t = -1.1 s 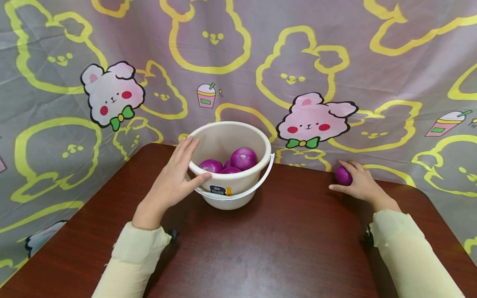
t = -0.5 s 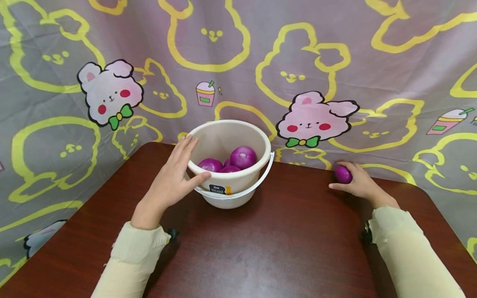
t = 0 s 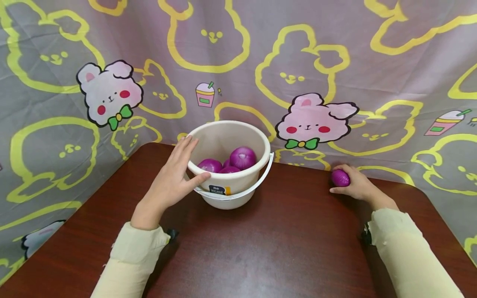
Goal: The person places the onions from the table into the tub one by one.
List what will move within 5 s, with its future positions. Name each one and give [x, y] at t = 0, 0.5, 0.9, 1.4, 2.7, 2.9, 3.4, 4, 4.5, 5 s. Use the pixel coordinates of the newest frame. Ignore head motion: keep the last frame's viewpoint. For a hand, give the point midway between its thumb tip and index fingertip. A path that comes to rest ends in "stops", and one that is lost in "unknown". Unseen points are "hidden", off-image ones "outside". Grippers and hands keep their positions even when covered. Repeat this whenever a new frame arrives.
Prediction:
purple onion: [341, 178] [339, 180] [339, 182] [337, 183] [331, 180] [327, 180] [322, 175] [313, 169] [307, 166] [301, 165]
right hand: [332, 180] [331, 183] [331, 185] [328, 185] [321, 181] [317, 180] [312, 174] [303, 167] [297, 163] [291, 163]

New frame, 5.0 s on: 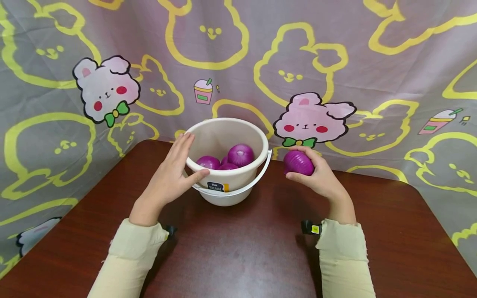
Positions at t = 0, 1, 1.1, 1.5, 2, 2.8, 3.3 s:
purple onion: [299, 163] [286, 160] [284, 159] [279, 156] [268, 152] [246, 144] [238, 146]
right hand: [289, 161] [273, 159] [271, 159] [266, 156] [254, 153] [233, 145] [224, 148]

